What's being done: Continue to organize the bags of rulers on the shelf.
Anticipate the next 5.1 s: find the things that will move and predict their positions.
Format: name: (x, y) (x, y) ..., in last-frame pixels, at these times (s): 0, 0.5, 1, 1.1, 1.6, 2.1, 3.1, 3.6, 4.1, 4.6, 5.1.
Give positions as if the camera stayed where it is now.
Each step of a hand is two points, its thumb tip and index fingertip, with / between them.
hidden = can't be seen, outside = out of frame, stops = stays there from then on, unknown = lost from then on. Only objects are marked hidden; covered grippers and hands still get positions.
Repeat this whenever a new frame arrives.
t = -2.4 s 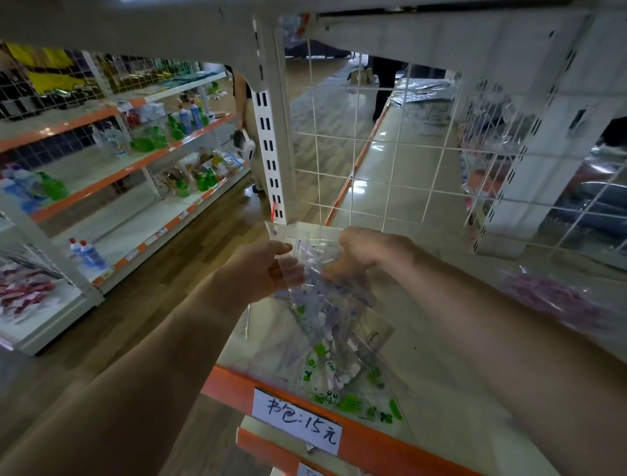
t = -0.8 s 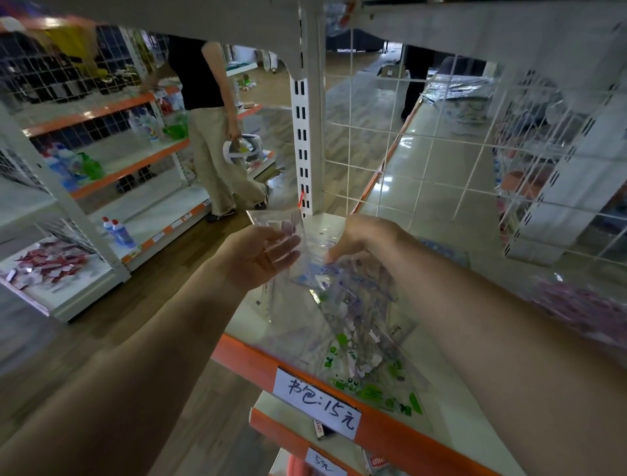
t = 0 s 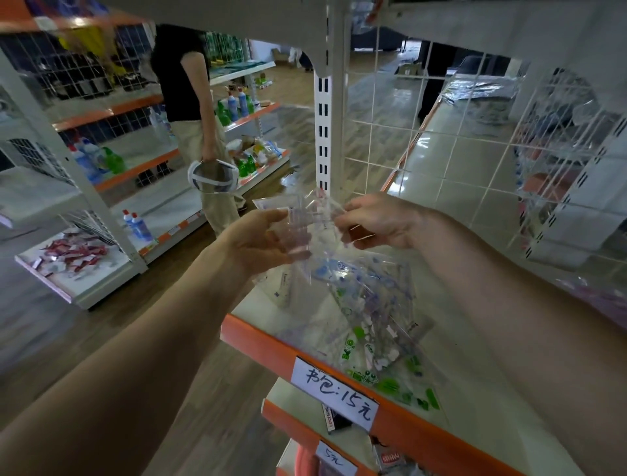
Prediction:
bunch of clear bagged rulers: (286, 236) (249, 264) (255, 283) (255, 284) (247, 271) (233, 258) (411, 262) (439, 273) (352, 253) (317, 275) (316, 266)
pink-edged clear ruler: hidden hidden hidden hidden hidden (278, 293) (599, 304) hidden hidden hidden hidden
left hand: (290, 218)/(302, 221) (234, 240)/(243, 233) (253, 270)/(262, 262) (250, 272)/(263, 263) (232, 260)/(224, 245) (223, 251)/(224, 246) (414, 247)/(416, 239) (442, 256)/(452, 238) (379, 232)/(390, 237) (339, 262)/(330, 253) (332, 247)/(334, 247)
right hand: (335, 225)/(334, 227) (272, 244)/(281, 257) (275, 283)/(282, 282) (266, 288)/(270, 279) (296, 332)/(292, 300) (265, 278)/(271, 259) (581, 270)/(557, 264) (457, 254)/(460, 261) (372, 239)/(370, 246) (387, 292)/(404, 282) (387, 258)/(386, 263)

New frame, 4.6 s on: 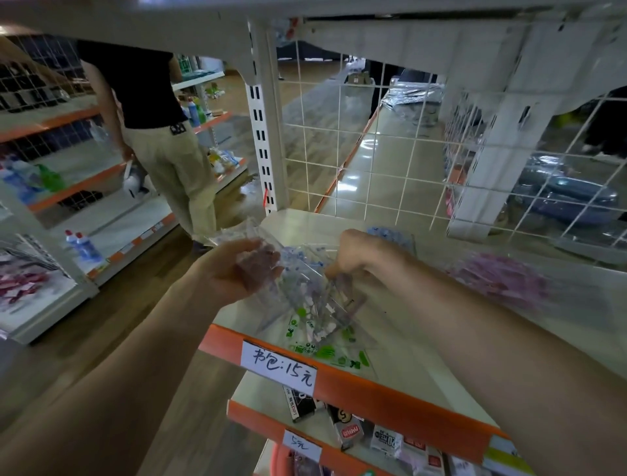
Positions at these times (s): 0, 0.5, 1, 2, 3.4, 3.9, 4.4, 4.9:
bunch of clear bagged rulers: (257, 263) (256, 257) (234, 258) (348, 241) (511, 378) hidden hidden hidden
bunch of green panda set squares: (299, 329) (299, 329) (299, 329) (299, 329) (299, 329) (299, 329) (281, 311) (281, 317)
left hand: (274, 249)/(270, 244) (269, 237)/(274, 239) (234, 239)/(241, 243) (347, 224)/(367, 221) (406, 298)/(397, 273) (293, 276)/(282, 280) (280, 276)/(278, 277) (277, 276)/(281, 279)
right hand: (328, 276)/(343, 265) (324, 244)/(322, 249) (289, 309)/(277, 276) (383, 235)/(373, 238) (490, 359)/(472, 295) (314, 307)/(347, 297) (296, 299)/(318, 291) (280, 291)/(311, 274)

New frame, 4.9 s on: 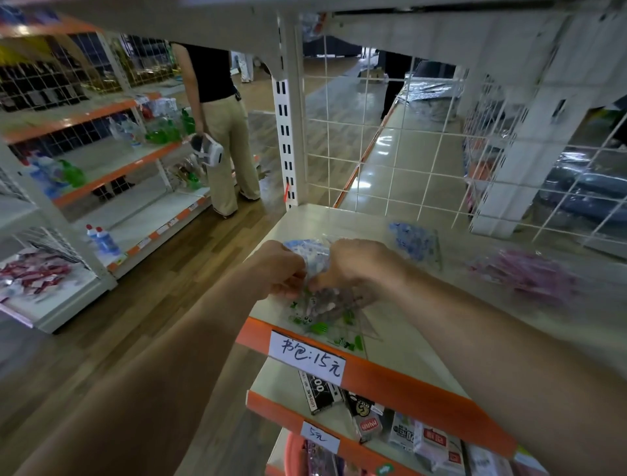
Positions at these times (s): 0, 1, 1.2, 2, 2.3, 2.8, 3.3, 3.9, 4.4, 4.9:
bunch of green panda set squares: (306, 309) (286, 265) (280, 264) (329, 255) (358, 253) (295, 251) (272, 262) (284, 237) (237, 252) (254, 256)
pale pink patterned set square: (328, 299) (338, 268) (338, 259) (416, 257) (562, 248) hidden hidden hidden hidden hidden
green panda set square: (349, 339) (349, 339) (349, 339) (349, 339) (349, 339) (349, 339) (359, 299) (299, 252) hidden hidden
left hand: (301, 269)/(305, 272) (290, 253)/(293, 252) (284, 251)/(290, 249) (335, 244)/(343, 242) (369, 237)/(379, 237) (304, 235)/(307, 237) (279, 254)/(283, 253) (292, 229)/(298, 226) (237, 248)/(247, 252) (253, 252)/(261, 254)
right hand: (305, 284)/(334, 268) (347, 238)/(343, 244) (352, 235)/(346, 246) (400, 231)/(392, 230) (554, 224)/(539, 228) (367, 275)/(382, 283) (345, 313)/(344, 291) (295, 220)/(295, 229) (302, 273)/(311, 241) (318, 244)/(321, 234)

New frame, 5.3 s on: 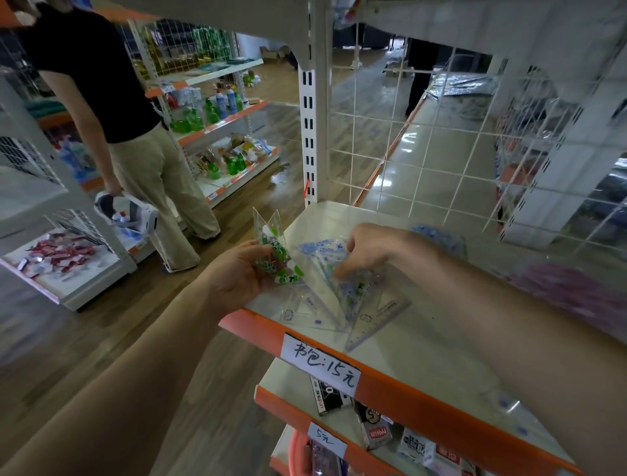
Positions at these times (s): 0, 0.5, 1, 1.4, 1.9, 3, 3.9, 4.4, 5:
bunch of green panda set squares: (276, 255) (306, 245) (310, 246) (314, 245) (337, 237) (590, 255) (460, 240) (437, 234) (467, 253)
stack of blue patterned set squares: (441, 240) (441, 240) (441, 240) (441, 240) (441, 240) (441, 240) (399, 236) (375, 232) (377, 233)
left hand: (278, 251)/(288, 243) (302, 241)/(314, 239) (307, 244)/(313, 241) (310, 244)/(318, 241) (328, 231)/(329, 229) (432, 249)/(443, 251) (404, 249)/(401, 231) (360, 220)/(358, 219) (320, 289)/(300, 258)
right hand: (335, 278)/(350, 266) (356, 220)/(368, 213) (361, 262)/(377, 245) (364, 264)/(378, 255) (369, 235)/(364, 224) (571, 248)/(560, 230) (473, 240)/(469, 239) (433, 248)/(448, 233) (350, 299)/(377, 283)

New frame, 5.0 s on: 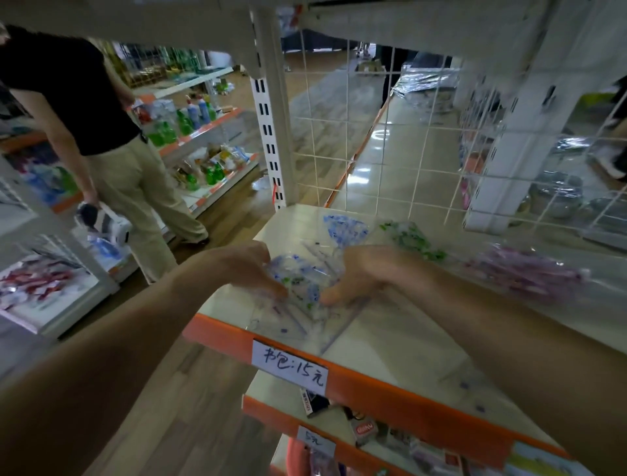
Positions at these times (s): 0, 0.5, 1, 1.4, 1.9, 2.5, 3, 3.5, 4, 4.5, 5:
blue patterned set square: (292, 273) (276, 265) (282, 219) (329, 222) hidden hidden hidden hidden hidden hidden hidden
clear set square: hidden (337, 285) (359, 190) (390, 207) (351, 215) (531, 337) hidden hidden hidden hidden hidden
blue patterned set square: hidden hidden (318, 279) (318, 279) (318, 279) (331, 278) (319, 281) (347, 234) hidden hidden hidden
blue patterned set square: hidden hidden (280, 272) (280, 272) (280, 272) (280, 272) (280, 272) (268, 279) (264, 266) (288, 215) (328, 233)
left hand: (289, 292)/(270, 263) (260, 257)/(263, 256) (270, 216)/(280, 214) (315, 220)/(313, 217) (287, 230)/(290, 233) (332, 296)/(342, 257) (297, 261)/(300, 257) (274, 258)/(261, 254) (274, 265)/(247, 247) (262, 217)/(269, 218) (306, 286)/(296, 266)
right hand: (318, 300)/(345, 281) (347, 265)/(350, 269) (371, 201)/(368, 199) (403, 217)/(400, 213) (371, 222)/(370, 219) (549, 344)/(563, 356) (343, 282)/(350, 279) (361, 233)/(360, 235) (273, 264)/(290, 272) (309, 220)/(309, 207) (335, 292)/(360, 288)

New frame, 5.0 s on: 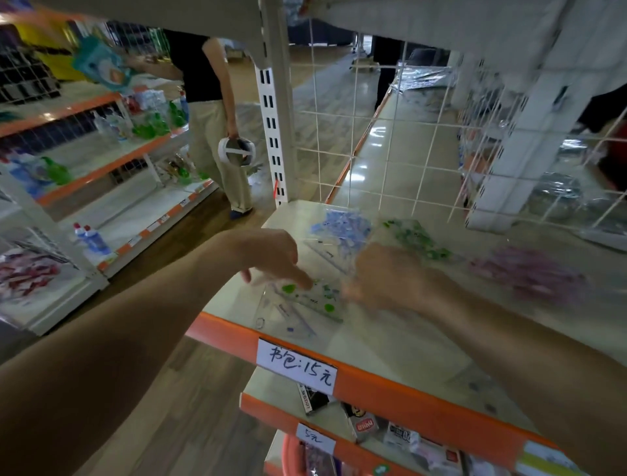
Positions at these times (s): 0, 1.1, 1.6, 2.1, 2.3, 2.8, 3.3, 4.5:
green panda set square: (313, 296) (329, 276) (419, 233) hidden hidden hidden hidden hidden
long clear set square: hidden (433, 289) (616, 326) hidden hidden hidden hidden hidden
clear set square with purple scale: (282, 316) (282, 316) (282, 316) (282, 316) (281, 310) (294, 313) (242, 289) (422, 198)
left hand: (311, 284)/(300, 263) (301, 260)/(309, 251) (387, 228)/(392, 224) (312, 263)/(301, 259) (281, 319)/(246, 310) (294, 301)/(285, 300) (249, 268)/(228, 274) (322, 215)/(332, 213)
right hand: (341, 291)/(367, 287) (387, 254)/(384, 242) (566, 307)/(562, 306) (423, 304)/(416, 294) (294, 329)/(308, 313) (295, 323)/(302, 302) (254, 282)/(254, 268) (442, 217)/(437, 202)

